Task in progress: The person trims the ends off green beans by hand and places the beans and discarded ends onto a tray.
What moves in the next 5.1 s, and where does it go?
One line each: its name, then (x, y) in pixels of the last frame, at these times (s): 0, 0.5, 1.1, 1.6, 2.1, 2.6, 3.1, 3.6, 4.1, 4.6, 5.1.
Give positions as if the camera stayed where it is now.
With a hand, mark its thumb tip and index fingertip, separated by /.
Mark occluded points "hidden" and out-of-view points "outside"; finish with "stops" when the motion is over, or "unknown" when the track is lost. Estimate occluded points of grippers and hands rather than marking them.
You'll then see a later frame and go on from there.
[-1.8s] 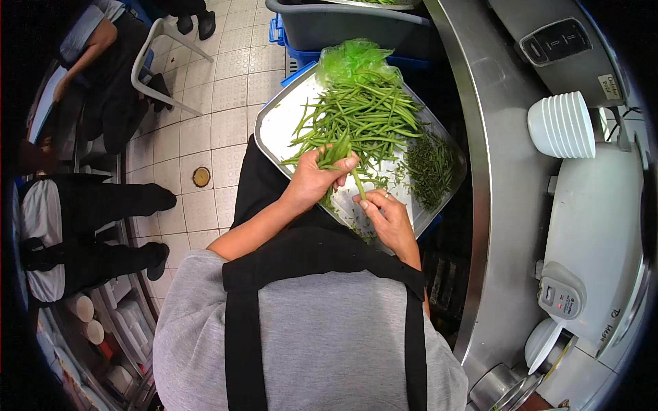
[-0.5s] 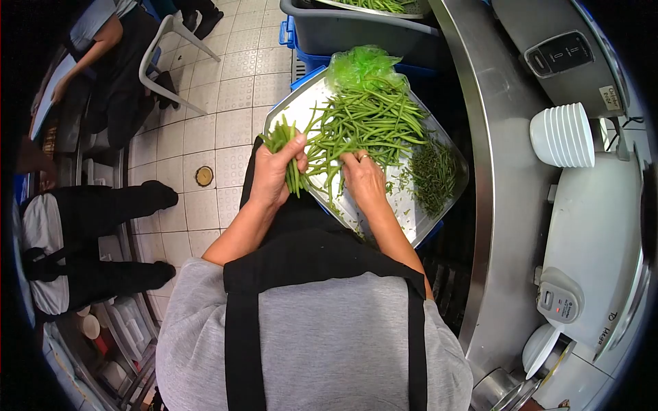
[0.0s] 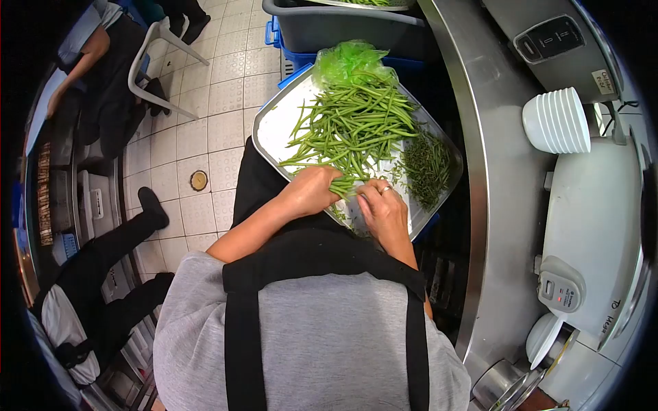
bunch of green beans: (337, 186) (334, 189) (330, 171) (330, 166) (333, 169) (340, 178) (348, 192) (342, 177) (339, 174) (333, 173) (331, 173)
left hand: (340, 195)/(337, 186) (340, 201)/(332, 191) (355, 171)/(348, 175) (353, 168)/(346, 171) (350, 179)/(344, 175) (347, 188)/(344, 179) (351, 200)/(345, 192) (359, 186)/(352, 186) (358, 182)/(355, 183) (354, 170)/(349, 172) (352, 172)/(345, 171)
right hand: (363, 196)/(364, 193) (372, 198)/(372, 192) (379, 192)/(374, 186) (386, 189)/(381, 189) (371, 187)/(372, 182) (367, 195)/(368, 187) (374, 200)/(373, 196) (375, 201)/(370, 192) (372, 205)/(370, 204) (380, 201)/(385, 196) (371, 197)/(371, 192)

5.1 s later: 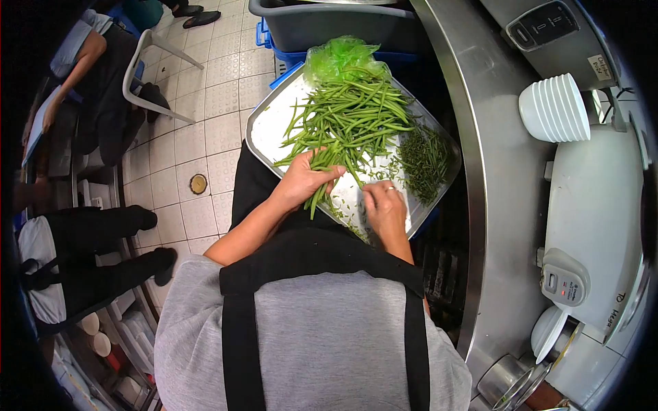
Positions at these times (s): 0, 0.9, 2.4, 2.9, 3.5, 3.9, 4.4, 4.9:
bunch of green beans: (324, 172) (338, 187) (320, 173) (323, 178) (314, 172) (330, 184) (340, 190) (342, 191)
left hand: (345, 169)/(338, 169) (351, 200)/(347, 194) (346, 167)/(339, 172) (347, 172)/(339, 178) (330, 159)/(330, 165) (353, 180)/(349, 183) (359, 201)/(355, 198) (360, 202)/(352, 201)
right hand: (367, 194)/(366, 188) (358, 196)/(358, 191) (362, 201)/(357, 209) (371, 190)/(371, 190) (358, 201)/(363, 197) (352, 200)/(358, 197) (365, 188)/(363, 186) (368, 188)/(366, 188)

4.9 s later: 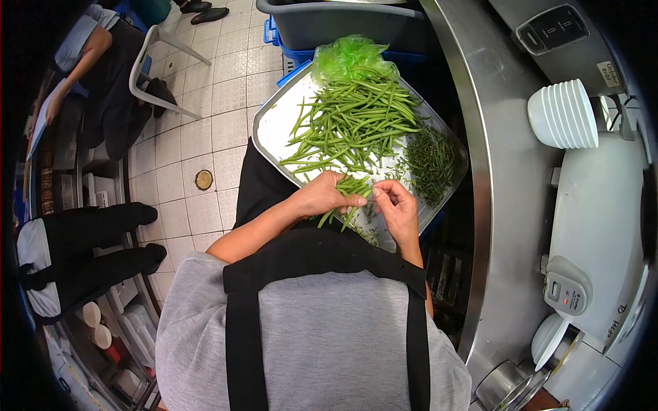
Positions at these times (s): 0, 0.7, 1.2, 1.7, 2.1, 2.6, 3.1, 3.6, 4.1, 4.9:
bunch of green beans: (347, 191) (348, 191) (328, 174) (326, 172) (334, 179) (295, 163) (344, 190) (348, 187) (323, 175) (318, 174)
left hand: (365, 203)/(358, 202) (366, 203)/(358, 202) (346, 159)/(348, 158) (343, 155)/(346, 154) (356, 179)/(355, 176) (300, 135)/(307, 141) (356, 203)/(354, 192) (364, 200)/(358, 193) (345, 166)/(342, 170) (337, 162)/(337, 165)
right hand: (374, 189)/(372, 189) (401, 180)/(397, 181) (355, 205)/(349, 207) (360, 198)/(351, 202) (374, 185)/(370, 189) (364, 172)/(370, 172) (368, 207)/(371, 205) (374, 194)/(377, 193) (346, 205)/(346, 198) (354, 207)/(351, 202)

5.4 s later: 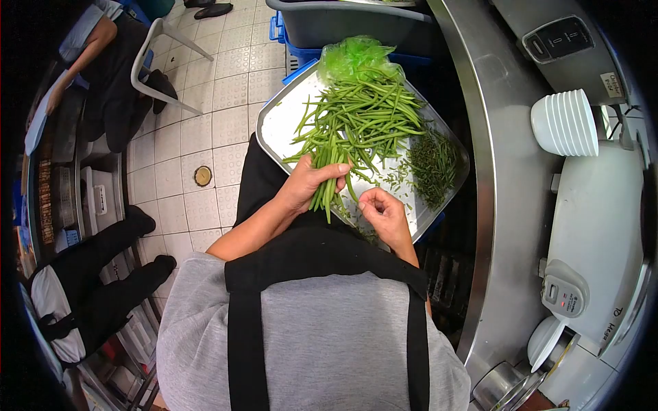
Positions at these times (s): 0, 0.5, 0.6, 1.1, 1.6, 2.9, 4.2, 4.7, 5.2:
bunch of green beans: (328, 175) (294, 157) (293, 157) (335, 176) (340, 189) (340, 195) (335, 175) stops
left hand: (348, 166)/(348, 165) (304, 132)/(310, 136) (309, 137)/(312, 141) (346, 187)/(344, 176) (346, 200)/(344, 187) (357, 210)/(353, 202) (355, 178)/(350, 173) stops
right hand: (360, 205)/(360, 203) (351, 201)/(355, 197) (343, 203)/(350, 198) (364, 200)/(367, 196) (372, 197)/(374, 194) (381, 192)/(382, 192) (356, 209)/(354, 206) (353, 208)/(352, 206) (349, 210)/(350, 207)

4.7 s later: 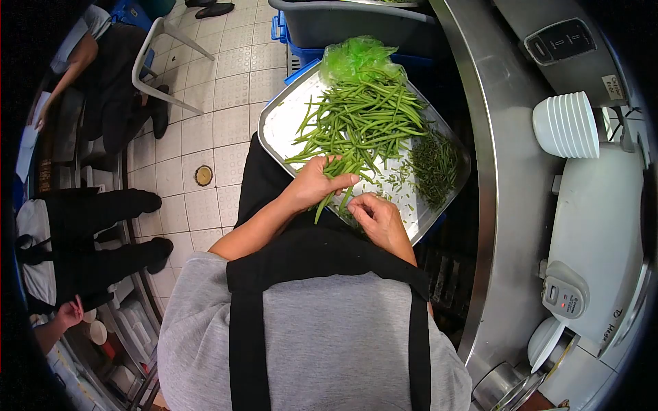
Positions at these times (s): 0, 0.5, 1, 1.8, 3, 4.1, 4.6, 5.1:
bunch of green beans: (338, 175) (338, 176) (339, 178) (320, 168) (318, 166) (293, 157) (341, 189) (342, 188)
left hand: (357, 179)/(352, 178) (356, 181)/(352, 178) (357, 184)/(354, 178) (340, 155)/(335, 163) (336, 153)/(332, 158) (307, 138)/(306, 139) (346, 199)/(342, 187) (352, 201)/(343, 195)
right hand: (355, 209)/(354, 207) (351, 210)/(352, 207) (348, 211)/(353, 208) (351, 211)/(355, 210) (363, 202)/(361, 203) (351, 195)/(355, 192) (361, 201)/(364, 197) (368, 193)/(372, 187)

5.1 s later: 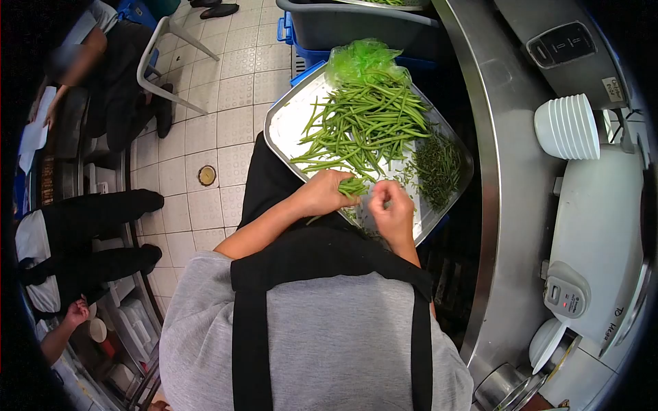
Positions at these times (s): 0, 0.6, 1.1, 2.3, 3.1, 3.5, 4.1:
bunch of green beans: (347, 188) (327, 184) (332, 181) hidden hidden hidden hidden
left hand: (358, 200)/(349, 195) (346, 176)/(349, 179) (352, 171)/(351, 175) (314, 135)/(312, 124) (370, 146)/(391, 122) (350, 144)/(360, 119) (342, 163)/(361, 137)
right hand: (374, 193)/(378, 187) (357, 199)/(358, 194) (388, 188)/(384, 188) (402, 217)/(401, 215) stops

